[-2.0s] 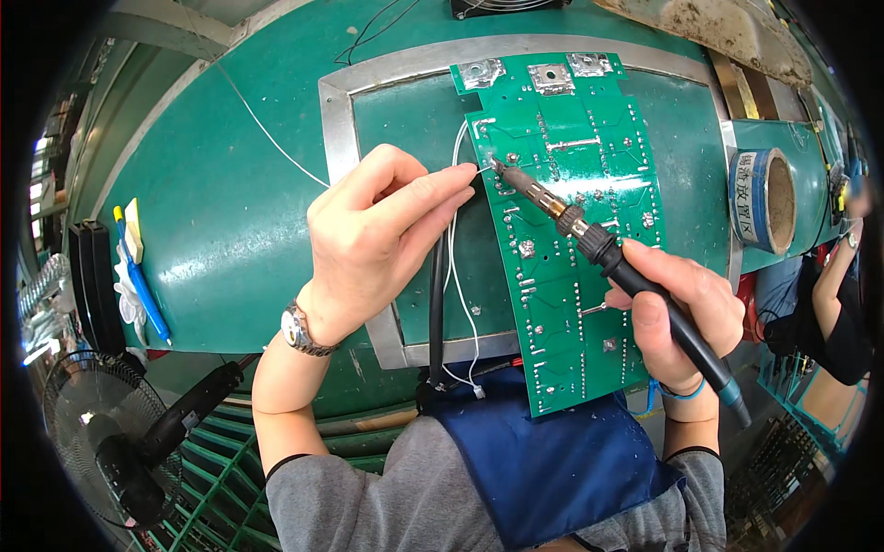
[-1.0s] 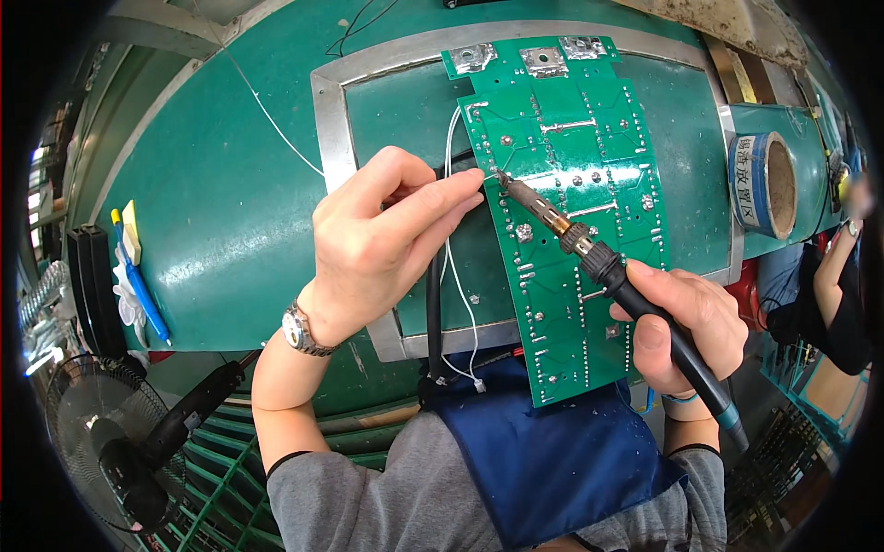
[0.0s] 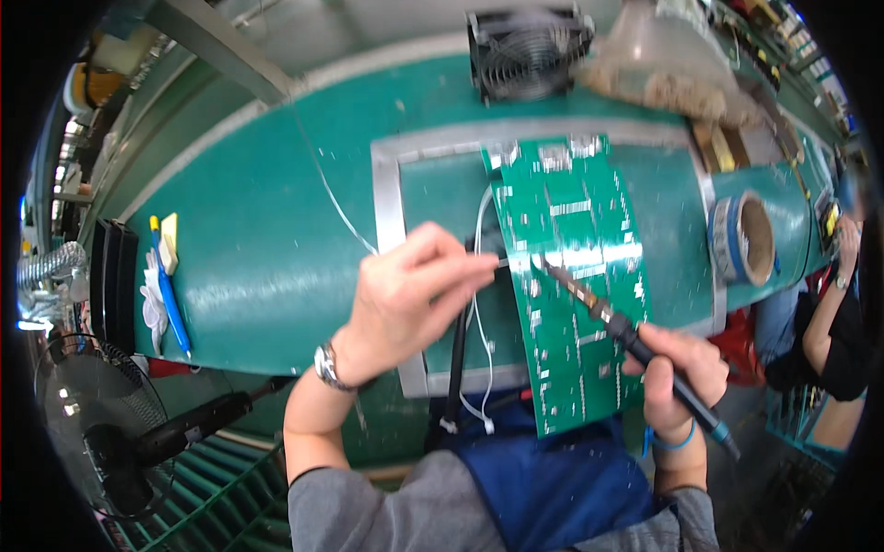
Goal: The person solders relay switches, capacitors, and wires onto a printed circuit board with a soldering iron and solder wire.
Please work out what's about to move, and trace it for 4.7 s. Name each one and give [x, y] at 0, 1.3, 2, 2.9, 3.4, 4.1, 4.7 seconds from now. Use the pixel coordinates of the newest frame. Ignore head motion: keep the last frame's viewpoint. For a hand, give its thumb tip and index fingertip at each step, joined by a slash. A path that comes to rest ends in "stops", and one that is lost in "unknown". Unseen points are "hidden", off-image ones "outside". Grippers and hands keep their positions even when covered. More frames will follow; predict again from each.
black soldering iron: [638, 345] [603, 378] [603, 399] [607, 417] [614, 434] [609, 448] [615, 453]
thin silver solder wire: [348, 224] [371, 239] [365, 265] [368, 288] [377, 321] [381, 330] [383, 341]
left hand: [479, 279]/[488, 263] [482, 306]/[495, 294] [481, 335]/[504, 320] [472, 362]/[502, 346] [489, 384]/[499, 372] [491, 388]/[507, 379] [486, 396]/[506, 386]
right hand: [641, 359]/[645, 327] [605, 396]/[612, 364] [605, 419]/[615, 385] [611, 442]/[620, 411] [614, 456]/[624, 426] [615, 474]/[623, 445] [620, 477]/[629, 449]

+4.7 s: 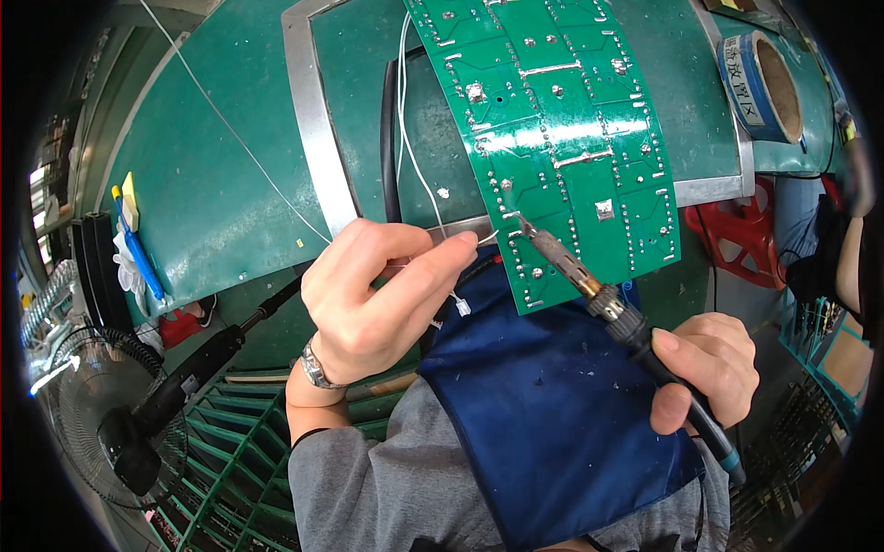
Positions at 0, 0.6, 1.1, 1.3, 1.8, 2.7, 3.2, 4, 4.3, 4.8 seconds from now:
black soldering iron: [638, 339] [614, 362] [621, 376] [617, 376] [626, 392] [788, 224] [796, 202] [838, 207] [739, 46] [689, 4]
thin silver solder wire: [282, 196] [302, 193] [297, 198] [304, 201] [307, 212] [256, 5] [226, 17] outside [251, 1] outside
green printed circuit board: [552, 94] [552, 94] [552, 94] [552, 94] [552, 94] [548, 99] [521, 103] [543, 96] stops
left hand: [444, 257]/[461, 234] [461, 275]/[487, 253] [457, 296]/[493, 274] [462, 295]/[495, 271] [462, 334]/[497, 308] [419, 26]/[425, 10] outside [439, 2]/outside outside outside
right hand: [646, 382]/[659, 334] [620, 409]/[632, 362] [632, 419]/[640, 374] [628, 423]/[638, 377] [636, 440]/[642, 394] [796, 247]/[807, 218] [800, 206]/[810, 184] [853, 221]/[845, 191] [763, 50]/[743, 23] [699, 1]/outside

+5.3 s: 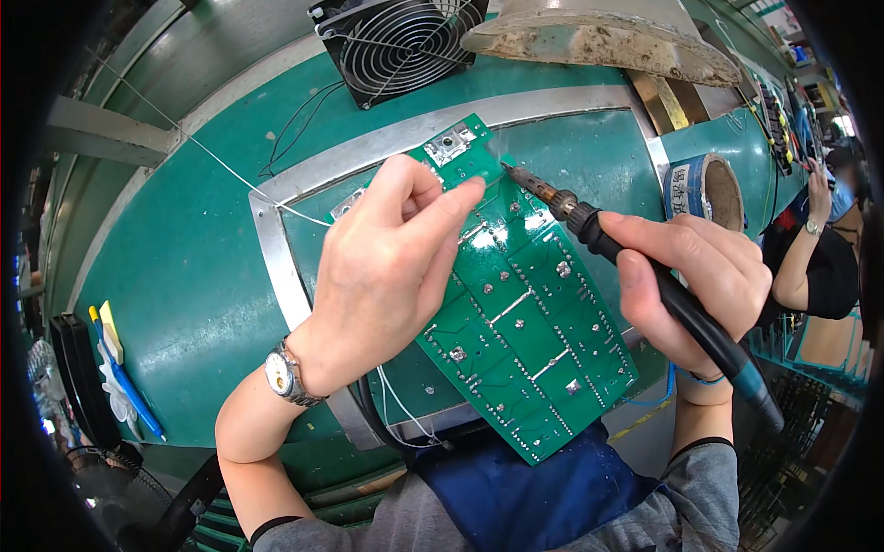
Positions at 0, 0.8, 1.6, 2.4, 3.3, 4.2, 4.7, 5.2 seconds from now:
black soldering iron: [624, 255] [657, 294] [668, 320] [672, 347] [673, 367] [663, 389] [678, 396] [673, 400]
thin silver solder wire: [269, 199] [291, 218] [311, 232] [333, 242] [352, 245] [379, 253] [314, 291] [388, 305]
left hand: [451, 222]/[473, 191] [458, 248]/[488, 215] [474, 271]/[520, 243] [483, 291]/[539, 265] [489, 305]/[550, 285] [515, 331]/[563, 308] [537, 402]/[577, 383] [541, 351]/[576, 328]
right hand: [634, 256]/[627, 222] [670, 302]/[671, 267] [685, 327]/[684, 296] [679, 357]/[685, 321] [686, 388]/[688, 348] [671, 406]/[672, 375] [687, 420]/[689, 386] [674, 414]/[682, 388]

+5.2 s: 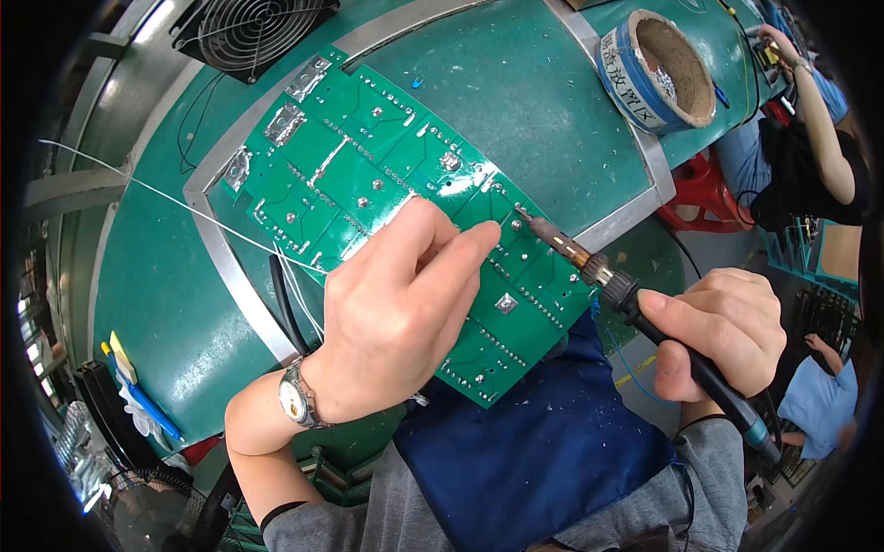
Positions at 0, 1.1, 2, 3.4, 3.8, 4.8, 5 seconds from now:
black soldering iron: [642, 315] [642, 335] [673, 369] [670, 377] [668, 249] [525, 108] [563, 126]
thin silver solder wire: [256, 244] [281, 239] [310, 266] [347, 272] [191, 214] [182, 216] [190, 220]
left hand: [455, 267]/[483, 231] [477, 273]/[516, 242] [491, 317]/[531, 281] [525, 313]/[563, 288] [369, 169]/[367, 144] [340, 152]/[333, 114] [348, 156]/[344, 128]
right hand: [649, 336]/[653, 296] [649, 359]/[654, 324] [679, 394]/[681, 358] [674, 407]/[680, 374] [686, 272]/[677, 224] [538, 103]/[511, 68] [581, 124]/[555, 85]

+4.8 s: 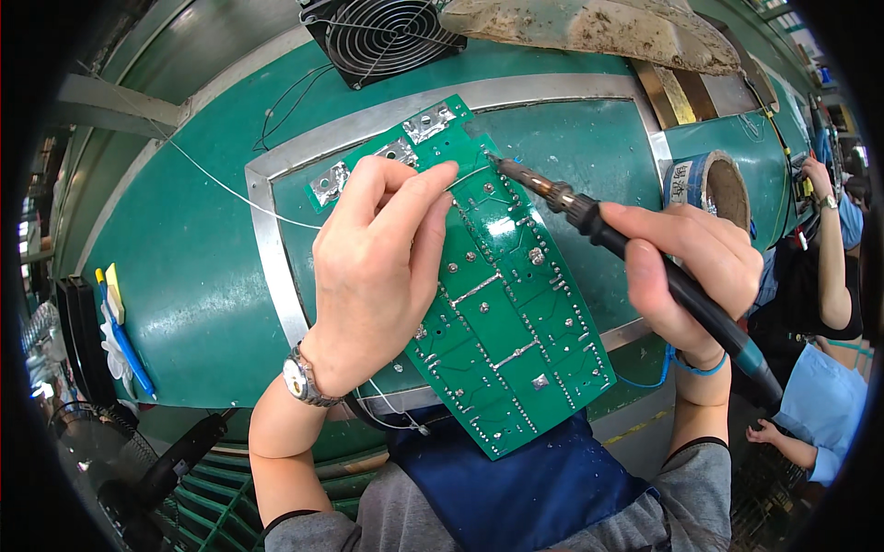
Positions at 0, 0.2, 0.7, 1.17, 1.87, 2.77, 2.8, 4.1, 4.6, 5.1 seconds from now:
black soldering iron: [624, 248] [646, 272] [625, 277] [621, 278] [629, 300] [639, 326] [639, 327] [656, 355] [646, 369] [659, 387]
thin silver solder wire: [262, 210] [269, 217] [275, 217] [275, 217] [291, 216] [305, 216] [306, 216] [319, 247] [334, 240] [341, 254]
left hand: [444, 211]/[456, 176] [451, 217]/[461, 193] [462, 223]/[476, 195] [459, 222]/[482, 192] [475, 241]/[493, 215] [483, 263]/[508, 237] [484, 263]/[511, 238] [483, 289]/[519, 269] [492, 307]/[535, 287] [487, 316]/[533, 299]
right hand: [636, 249]/[626, 210] [658, 275]/[652, 238] [637, 279]/[632, 249] [633, 279]/[626, 248] [648, 302]/[644, 274] [657, 330]/[654, 300] [654, 333]/[650, 303] [670, 377]/[672, 340] [662, 399]/[662, 360] [672, 405]/[673, 371]

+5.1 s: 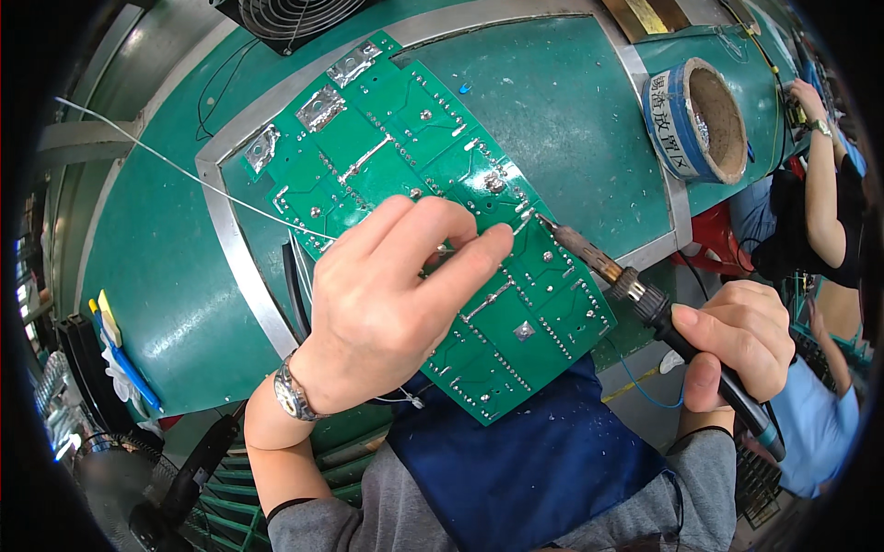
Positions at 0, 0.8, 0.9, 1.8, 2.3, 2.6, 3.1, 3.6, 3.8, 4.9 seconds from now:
black soldering iron: [666, 326] [651, 329] [650, 330] [676, 353] [653, 352] [665, 355] [661, 364] [675, 376] [676, 385] [675, 397]
thin silver solder wire: [274, 218] [282, 208] [284, 205] [288, 246] [298, 243] [293, 269] [311, 253] [308, 320] [328, 305] [349, 296]
left hand: [449, 261]/[496, 233] [457, 266]/[506, 235] [467, 275]/[502, 236] [513, 352]/[547, 342] [494, 283]/[528, 258] [484, 299]/[520, 273] [493, 307]/[536, 276] [516, 370]/[551, 358] [525, 354]/[558, 339] [534, 335]/[567, 318]
right hand: [684, 348]/[680, 305] [670, 358]/[666, 319] [667, 357]/[662, 320] [691, 371]/[688, 339] [661, 379]/[663, 344] [682, 385]/[679, 345] [677, 387]/[676, 357] [687, 397]/[687, 367] [688, 403]/[691, 375] [690, 416]/[687, 390]

